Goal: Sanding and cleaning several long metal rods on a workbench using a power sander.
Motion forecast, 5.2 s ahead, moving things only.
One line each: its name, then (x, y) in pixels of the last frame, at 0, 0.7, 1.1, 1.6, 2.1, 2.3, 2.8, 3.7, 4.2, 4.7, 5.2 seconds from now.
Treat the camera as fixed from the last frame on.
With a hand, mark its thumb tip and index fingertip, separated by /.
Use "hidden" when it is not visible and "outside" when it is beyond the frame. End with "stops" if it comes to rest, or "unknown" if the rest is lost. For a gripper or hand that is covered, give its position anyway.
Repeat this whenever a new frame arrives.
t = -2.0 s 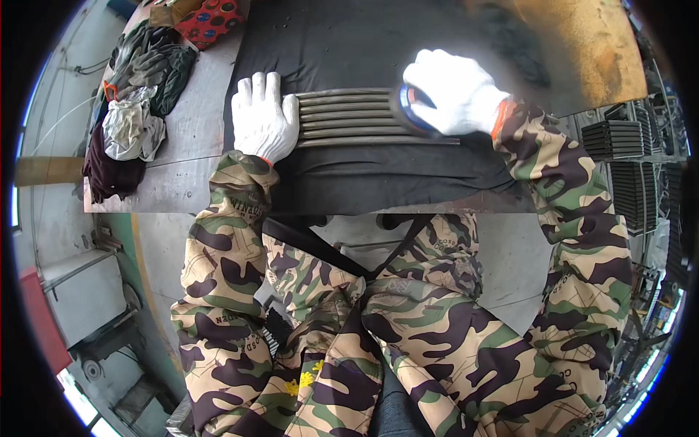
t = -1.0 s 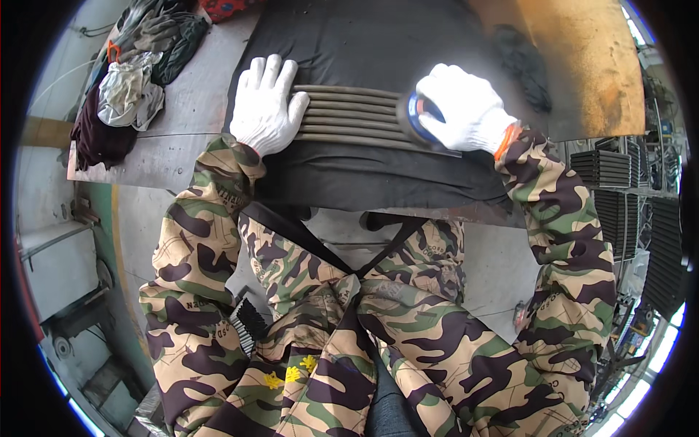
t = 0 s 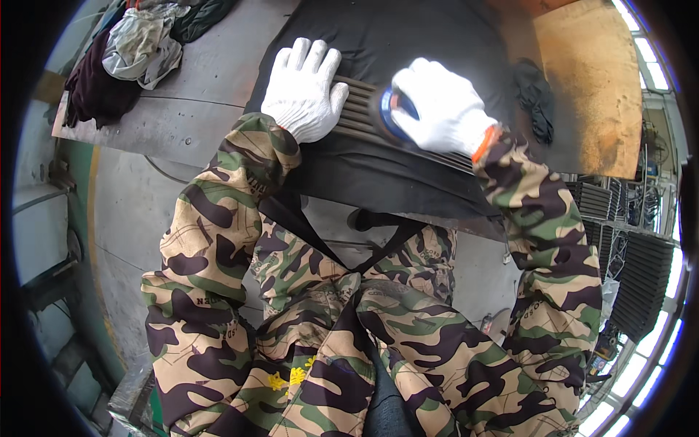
blue and orange power sander: (398, 111) (404, 106) (397, 93) (419, 111) (412, 113) (415, 117) (417, 99) (457, 127) (454, 127) (454, 146) (463, 148)
bunch of long metal rods: (376, 115) (401, 116) (401, 116) (397, 113) (390, 110) (392, 107) (394, 107) (409, 118) (407, 123) (409, 127) (410, 130)
left hand: (339, 86)/(334, 54) (476, 226)/(494, 196) (477, 234)/(488, 209) (344, 88)/(341, 50) (349, 80)/(344, 45) (351, 68)/(345, 38) (355, 64)/(348, 42) (339, 70)/(338, 52) (338, 85)/(334, 50) (341, 85)/(334, 56) (345, 91)/(340, 60)
right hand: (398, 107)/(401, 86) (407, 97)/(410, 77) (400, 81)/(402, 62) (421, 102)/(425, 84) (415, 99)/(418, 79) (419, 108)/(422, 87) (419, 88)/(422, 71) (461, 120)/(462, 103) (458, 120)/(459, 103) (459, 144)/(459, 126) (466, 144)/(469, 125)

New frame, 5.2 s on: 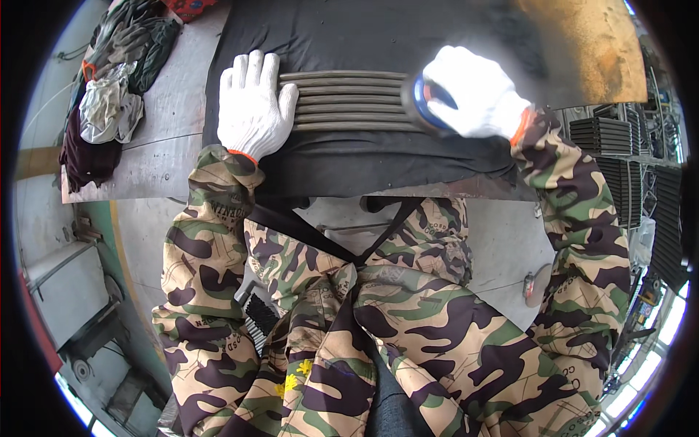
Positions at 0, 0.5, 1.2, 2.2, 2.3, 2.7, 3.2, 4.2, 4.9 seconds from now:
blue and orange power sander: (431, 102) (403, 102) (362, 95) (349, 78) (332, 77) (352, 91) (354, 73) (380, 79) (342, 89)
bunch of long metal rods: (357, 102) (349, 103) (334, 105) (350, 101) (335, 109) (347, 106) (344, 103) (344, 99) (328, 104)
right hand: (434, 96)/(430, 74) (406, 96)/(402, 76) (363, 87)/(357, 64) (344, 78)/(342, 52) (324, 75)/(321, 52) (346, 88)/(342, 63) (345, 67)/(344, 44) (375, 74)/(377, 54) (334, 72)/(341, 59)

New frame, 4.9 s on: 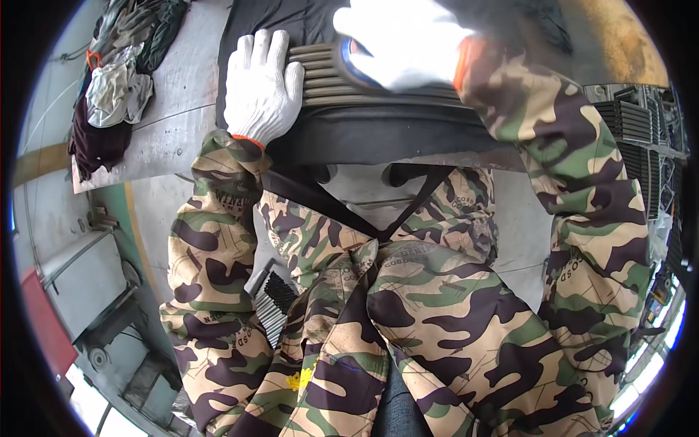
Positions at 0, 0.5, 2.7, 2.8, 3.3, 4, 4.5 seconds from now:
blue and orange power sander: (362, 60) (438, 54) (386, 67) (387, 59) (385, 61) (431, 50) (429, 75)
bunch of long metal rods: (347, 76) (375, 72) (360, 82) (364, 81) (365, 83) (378, 83) (382, 82)
left hand: (294, 62)/(285, 36) (300, 47)/(285, 24) (298, 68)/(286, 39) (302, 64)/(289, 38) (302, 71)/(289, 42) (299, 73)/(288, 45) (295, 68)/(285, 37)
right hand: (352, 42)/(360, 28) (438, 41)/(445, 22) (390, 58)/(384, 31) (387, 49)/(382, 23) (383, 48)/(376, 24) (429, 40)/(426, 24) (432, 65)/(425, 41)

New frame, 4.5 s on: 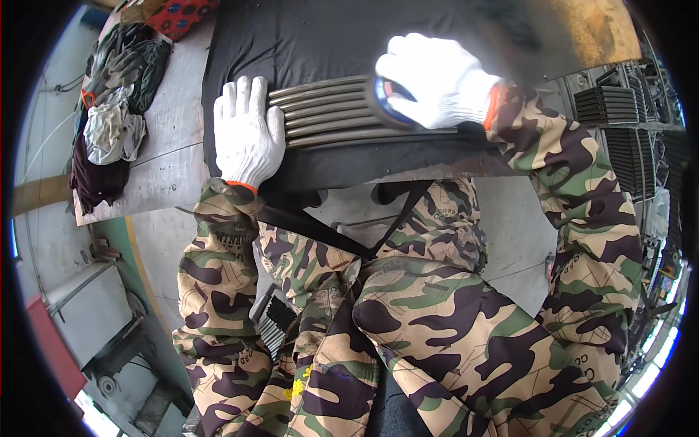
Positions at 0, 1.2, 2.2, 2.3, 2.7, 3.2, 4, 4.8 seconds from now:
blue and orange power sander: (393, 99) (341, 101) (308, 110) (311, 100) (332, 90) (381, 52) (459, 14) (485, 1)
bunch of long metal rods: (352, 111) (326, 100) (326, 113) (330, 104) (324, 104) (351, 102) (359, 122) (358, 102)
left hand: (271, 107)/(260, 78) (274, 83)/(260, 62) (275, 92)/(259, 71) (281, 84)/(265, 64) (269, 91)/(256, 72) (279, 97)/(263, 72) (265, 121)/(252, 91) (289, 131)/(267, 85)
right hand: (395, 89)/(386, 67) (344, 91)/(338, 71) (309, 97)/(306, 75) (311, 88)/(304, 69) (334, 77)/(329, 58) (372, 46)/(367, 24) outside (453, 95)/(457, 59)

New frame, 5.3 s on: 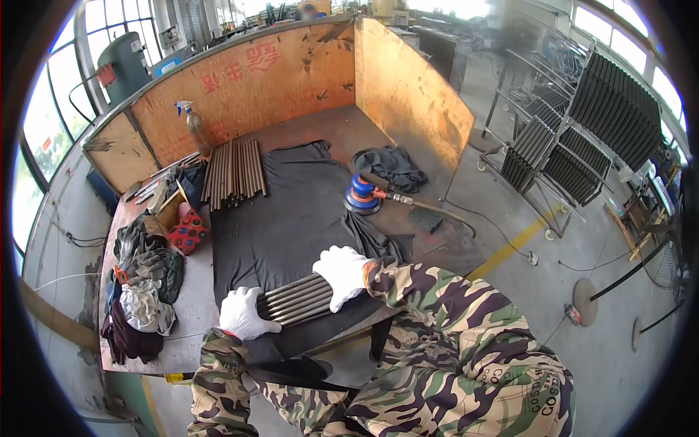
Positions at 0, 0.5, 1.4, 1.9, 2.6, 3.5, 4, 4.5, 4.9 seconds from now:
bunch of long metal rods: (299, 299) (301, 304) (308, 330) (269, 267) (384, 187) (301, 272) (296, 275) (297, 268) (311, 260)
left hand: (278, 329)/(258, 293) (282, 331)/(261, 307) (282, 351)/(275, 337) (244, 292)/(242, 260) (302, 338)/(275, 303) (250, 305)/(245, 297) (274, 306)/(246, 274) (279, 296)/(245, 266) (299, 290)/(262, 261)
right hand: (335, 306)/(321, 272) (337, 308)/(328, 281) (342, 317)/(330, 307) (324, 301)/(316, 285) (352, 244)/(351, 231) (278, 315)/(271, 316) (334, 264)/(328, 232) (334, 263)/(328, 222) (356, 248)/(338, 218)

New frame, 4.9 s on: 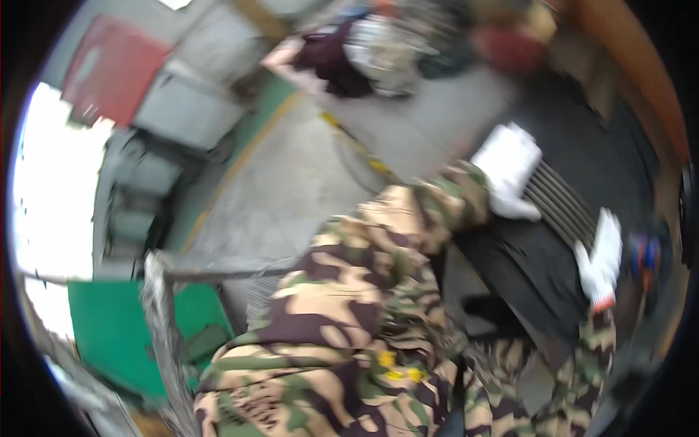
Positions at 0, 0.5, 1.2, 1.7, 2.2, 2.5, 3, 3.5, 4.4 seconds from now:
blue and orange power sander: (643, 253) (643, 253) (630, 250) (597, 257) (595, 243) (590, 250) (592, 253) (589, 250) (579, 227)
bunch of long metal rods: (561, 205) (561, 206) (548, 208) (551, 205) (551, 207) (549, 210) (548, 211) (546, 207) (552, 202)
left hand: (533, 213)/(538, 152) (528, 204)/(536, 151) (515, 183)/(523, 136) (526, 180)/(530, 148) (530, 178)/(534, 144) (526, 176)/(531, 147) (524, 178)/(530, 144) (531, 173)/(535, 142) (550, 164)/(543, 133)
right hand: (582, 244)/(605, 212) (604, 236)/(610, 213) (633, 232)/(646, 224) (596, 237)/(609, 226) (596, 227)/(607, 217) (591, 232)/(601, 222) (592, 232)/(602, 220) (590, 230)/(598, 217) (585, 211)/(595, 199)

